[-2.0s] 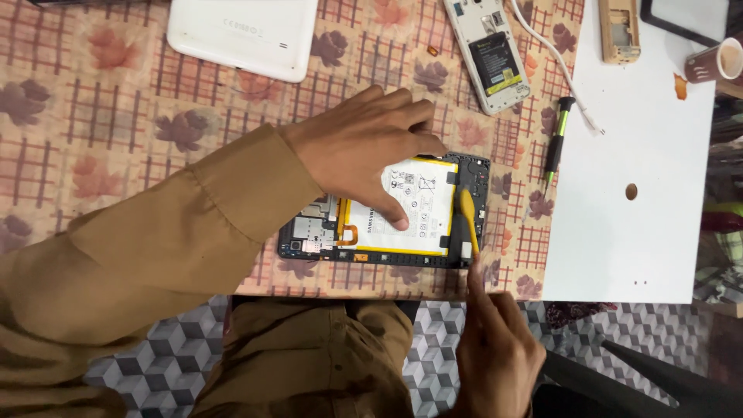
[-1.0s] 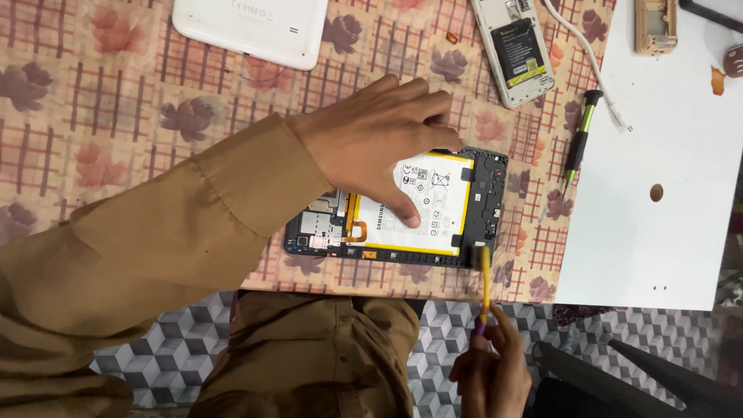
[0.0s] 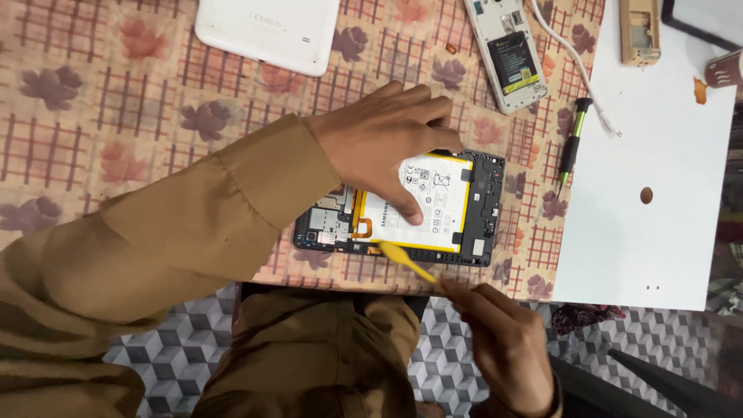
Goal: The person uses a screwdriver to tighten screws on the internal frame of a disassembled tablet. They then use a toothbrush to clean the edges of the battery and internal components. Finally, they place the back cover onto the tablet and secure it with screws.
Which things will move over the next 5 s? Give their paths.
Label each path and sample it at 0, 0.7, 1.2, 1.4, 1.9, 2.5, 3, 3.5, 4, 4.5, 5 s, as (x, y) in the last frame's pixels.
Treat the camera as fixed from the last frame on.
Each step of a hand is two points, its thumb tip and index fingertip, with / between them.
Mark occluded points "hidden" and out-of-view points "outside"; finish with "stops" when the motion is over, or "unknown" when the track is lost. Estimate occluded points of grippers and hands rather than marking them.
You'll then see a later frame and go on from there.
yellow and purple toothbrush: (441, 284) (401, 263) (415, 263) (369, 256) (397, 234) (391, 191) (383, 206) (465, 190) (473, 163) (475, 164) (538, 183)
left hand: (406, 230)/(450, 150) (404, 225)/(450, 148) (420, 168)/(452, 155) (425, 168)/(454, 153) (415, 143)/(445, 137) (410, 137)/(440, 134) (443, 103)/(462, 104) (439, 89)/(461, 104) (448, 97)/(454, 114) (450, 100)/(454, 114) (450, 102)/(445, 117)
right hand: (473, 309)/(449, 280) (447, 288)/(412, 260) (456, 283)/(423, 255) (425, 274)/(387, 254) (419, 277)/(408, 234) (405, 245)/(401, 187) (398, 266)/(398, 207) (493, 222)/(469, 187) (505, 182)/(479, 155) (505, 179)/(484, 160) (554, 202)/(536, 179)

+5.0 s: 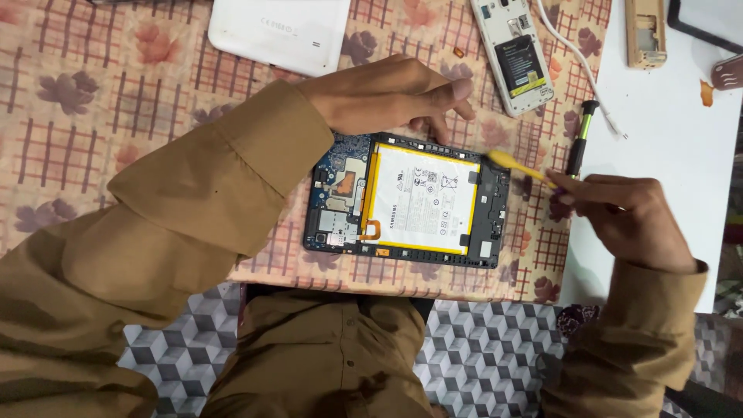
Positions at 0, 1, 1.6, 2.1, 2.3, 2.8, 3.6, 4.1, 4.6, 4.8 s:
yellow and purple toothbrush: (553, 183) (534, 217) (530, 223) (519, 252) (520, 255) (511, 266) (474, 292) (494, 219) (483, 288) (496, 221)
left hand: (467, 101)/(459, 118) (469, 116)/(453, 128) (423, 168)/(462, 134) (424, 168)/(458, 142) (423, 168)/(452, 143) (421, 168)/(453, 140) (421, 167)/(445, 147) stops
right hand: (570, 203)/(551, 179) (548, 250)/(535, 226) (526, 256)/(533, 226) (518, 285)/(524, 255) (522, 293)/(523, 258) (508, 306)/(518, 274) (472, 323)/(483, 292) (495, 253)/(502, 220) (485, 321)/(492, 287) (501, 254)/(502, 220)

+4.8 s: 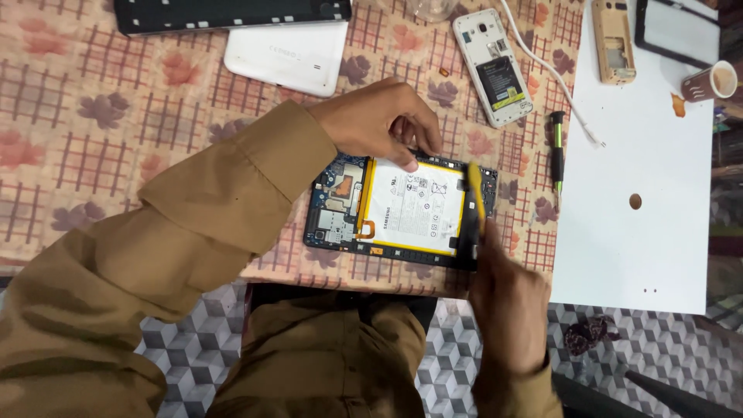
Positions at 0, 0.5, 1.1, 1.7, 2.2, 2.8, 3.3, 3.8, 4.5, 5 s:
yellow and purple toothbrush: (482, 223) (562, 205) (549, 205) (548, 204) (546, 199) (567, 202) (594, 222) (422, 190) (519, 130) (584, 171)
dark gray tablet back cover: (232, 13) (232, 13) (232, 13) outside outside (370, 33) (466, 146) (463, 151) (478, 193) (451, 175)
left hand: (413, 172)/(435, 153) (356, 41)/outside (339, 70)/(352, 12) outside outside outside (415, 65)/(432, 65) (413, 82)/(436, 71) (457, 140)/(448, 86) (442, 121)/(441, 77)
right hand: (488, 253)/(487, 222) (555, 230)/(567, 203) (546, 229)/(553, 207) (545, 228)/(554, 206) (543, 224)/(552, 204) (562, 227)/(570, 206) (581, 257)/(590, 222) (432, 221)/(432, 186) (539, 163)/(526, 127) (592, 194)/(589, 172)

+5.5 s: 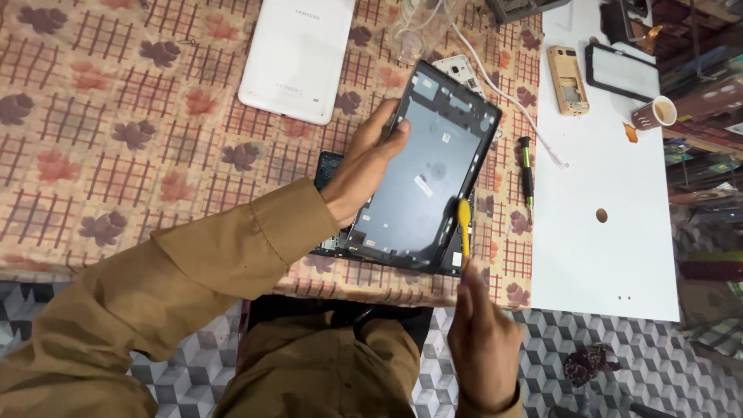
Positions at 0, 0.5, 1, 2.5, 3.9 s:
yellow and purple toothbrush: (467, 258) (407, 301) (468, 293) (581, 221) (581, 221)
dark gray tablet back cover: (425, 168) (425, 151) (427, 149) (532, 186) (385, 210)
left hand: (406, 127)/(403, 101) (396, 111)/(405, 81) (394, 105)/(407, 85) (391, 86)/(442, 95) (307, 275)/(346, 169)
right hand: (464, 293)/(467, 268) (418, 330)/(418, 301) (474, 311)/(484, 292) (600, 193)/(591, 178) (424, 283)/(412, 199)

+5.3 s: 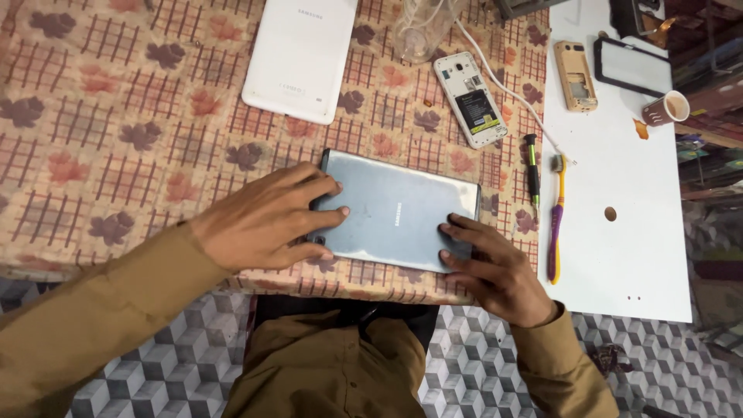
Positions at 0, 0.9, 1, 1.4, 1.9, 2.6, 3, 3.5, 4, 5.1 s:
opened tablet with yellow-edged battery: (397, 212) (395, 212) (395, 214) (400, 216) (423, 181) (413, 176) (534, 201) (502, 164) (495, 169) (464, 195)
dark gray tablet back cover: (397, 211) (395, 212) (395, 214) (400, 216) (420, 193) (412, 186) (533, 205) (502, 170) (494, 179) (464, 199)
left hand: (323, 258)/(336, 214) (319, 265)/(360, 164) (321, 266)/(362, 164) (350, 188)/(345, 132) (350, 176)/(349, 167) (369, 163)/(369, 154) (572, 197)/(530, 191) (513, 134)/(507, 100) (481, 148)/(477, 124) (498, 186)/(523, 173)
right hand: (445, 283)/(439, 261) (450, 238)/(469, 177) (451, 240)/(468, 181) (471, 216)/(481, 170) (536, 191)/(515, 178) (474, 210)/(479, 205) (472, 223)/(481, 191) (470, 210)/(477, 202) (596, 173)/(563, 162) (535, 216)/(570, 188)

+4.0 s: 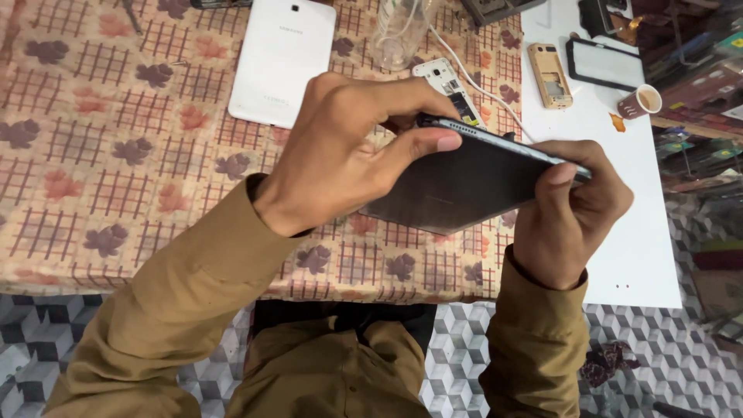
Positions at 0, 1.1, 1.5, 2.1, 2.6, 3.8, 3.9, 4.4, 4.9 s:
opened tablet with yellow-edged battery: (470, 168) (446, 195) (461, 206) (429, 197) (436, 198) (434, 197) (429, 199) (422, 198) (420, 196)
dark gray tablet back cover: (470, 178) (446, 200) (461, 210) (429, 203) (437, 204) (434, 202) (428, 205) (422, 203) (421, 207)
green and black screwdriver: (510, 164) (510, 164) (510, 164) (510, 164) (510, 164) (510, 164) (510, 164) (509, 160) (607, 152)
left hand: (454, 148)/(449, 127) (476, 185)/(498, 172) (472, 203)/(488, 179) (388, 186)/(412, 180) (409, 197)/(435, 198) (405, 195)/(421, 199) (396, 193)/(415, 199) (389, 194)/(408, 201) (377, 179)/(408, 196)
right hand: (565, 168)/(537, 160) (516, 214)/(547, 185) (514, 220)/(539, 213) (493, 212)/(502, 201) (495, 215)/(536, 204) (532, 202)/(541, 196) (537, 201)/(545, 195) (518, 188)/(527, 165) (611, 193)/(727, 151)

